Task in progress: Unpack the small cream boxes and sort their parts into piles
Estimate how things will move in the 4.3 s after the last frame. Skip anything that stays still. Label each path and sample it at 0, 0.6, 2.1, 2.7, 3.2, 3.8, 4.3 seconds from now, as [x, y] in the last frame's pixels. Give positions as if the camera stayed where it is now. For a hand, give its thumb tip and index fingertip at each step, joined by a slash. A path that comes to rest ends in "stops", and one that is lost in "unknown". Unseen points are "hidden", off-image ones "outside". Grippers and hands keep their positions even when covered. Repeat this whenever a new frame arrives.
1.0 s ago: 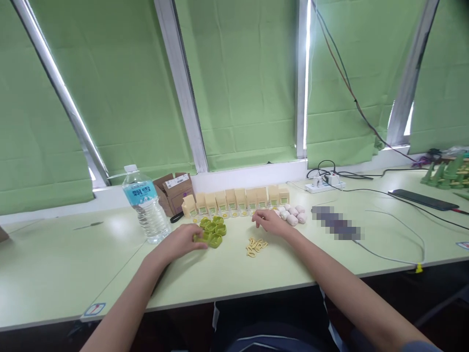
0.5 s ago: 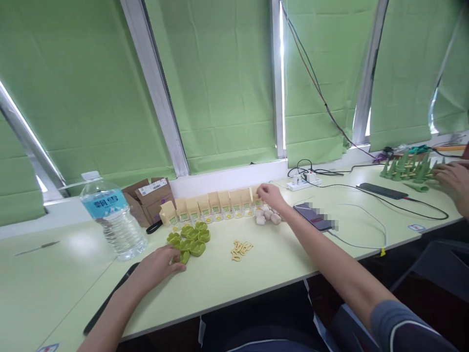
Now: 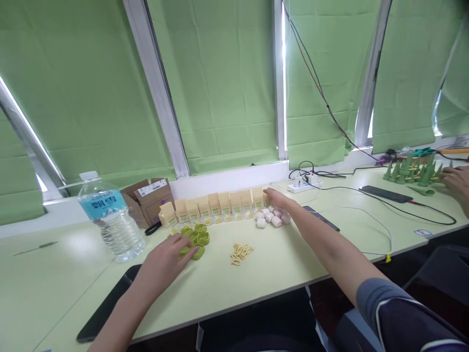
small cream box: [267, 197] [246, 194] [233, 221] [231, 221] [231, 221] [239, 216] [237, 218]
left hand: [196, 248]/[191, 252] [228, 207]/[226, 200] [243, 225]/[230, 221] [242, 225]/[227, 221] [241, 225]/[226, 221] [240, 222]/[230, 216] [232, 217]/[232, 213]
right hand: [270, 201]/[264, 191] [249, 197]/[250, 183] [239, 230]/[231, 215] [241, 228]/[230, 213] [239, 229]/[230, 214] [238, 225]/[241, 212] [242, 226]/[237, 210]

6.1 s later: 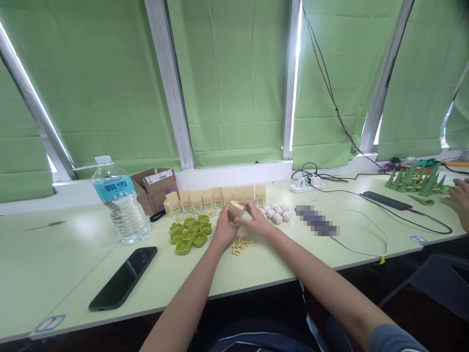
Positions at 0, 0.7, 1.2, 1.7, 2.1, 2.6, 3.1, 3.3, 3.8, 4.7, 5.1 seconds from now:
small cream box: [237, 209] [239, 214] [241, 218] [244, 217] [241, 212] [235, 210] [240, 205] [240, 205] [240, 204] [263, 196] [273, 193]
green plastic cup piece: hidden hidden hidden hidden hidden [252, 204] [246, 220] [246, 220] [246, 220] [237, 217] [234, 216]
left hand: [240, 221]/[235, 206] [234, 224]/[240, 206] [231, 225]/[241, 208] [231, 224]/[242, 206] [233, 223]/[239, 203] [238, 221]/[231, 206] [234, 212]/[235, 209] [237, 214]/[233, 205] [238, 216]/[234, 204] [238, 218]/[239, 207] [244, 220]/[239, 209]
right hand: [237, 218]/[242, 210] [245, 209]/[239, 211] [243, 218]/[238, 216] [244, 214]/[241, 214] [245, 206]/[244, 210] [259, 197]/[257, 201] [243, 211]/[239, 215] [246, 208]/[243, 211] [248, 203]/[246, 205] unknown

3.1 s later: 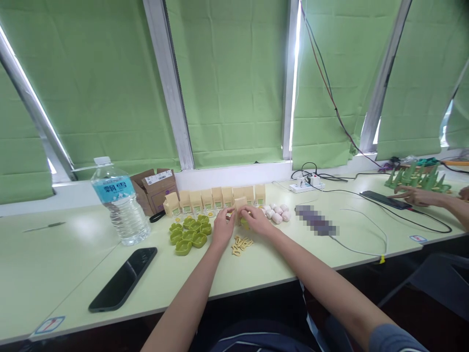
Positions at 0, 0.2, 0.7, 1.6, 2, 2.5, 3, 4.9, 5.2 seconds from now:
small cream box: [240, 205] [240, 205] [240, 204] [263, 196] [273, 193] stops
green plastic cup piece: [244, 222] [244, 222] [244, 222] [236, 218] [233, 217] [232, 214] [234, 214] [243, 211] [242, 213]
left hand: [234, 213]/[235, 209] [237, 215]/[232, 205] [238, 216]/[234, 204] [238, 218]/[239, 207] [244, 220]/[238, 209] [235, 221]/[234, 209] [237, 221]/[235, 210] unknown
right hand: [243, 211]/[239, 216] [246, 208]/[243, 211] [247, 203]/[246, 206] unknown

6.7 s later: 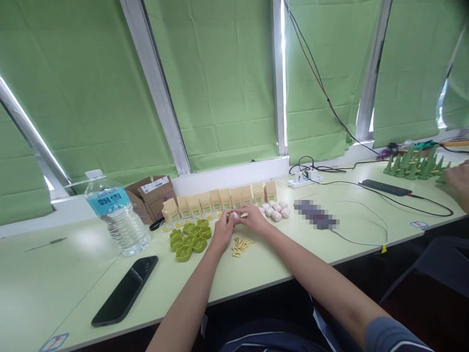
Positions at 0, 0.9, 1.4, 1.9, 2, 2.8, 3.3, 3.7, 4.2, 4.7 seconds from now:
right hand: [233, 220]/[229, 212] [235, 218]/[228, 212] [236, 219]/[228, 213] [235, 219]/[229, 214] [236, 219]/[231, 214] [263, 185]/[265, 180] [277, 196]/[276, 193] [279, 200]/[276, 198] [274, 195]/[275, 194] [228, 214]/[229, 215]

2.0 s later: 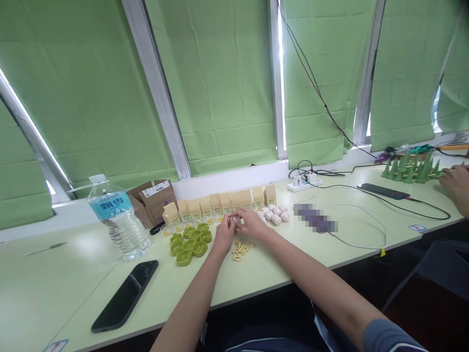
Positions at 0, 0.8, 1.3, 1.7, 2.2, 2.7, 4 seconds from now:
right hand: [236, 223]/[231, 218] [263, 189]/[265, 184] [277, 200]/[276, 197] [279, 204]/[276, 202] [274, 199]/[275, 198] [229, 218]/[230, 219] [239, 215]/[238, 219]

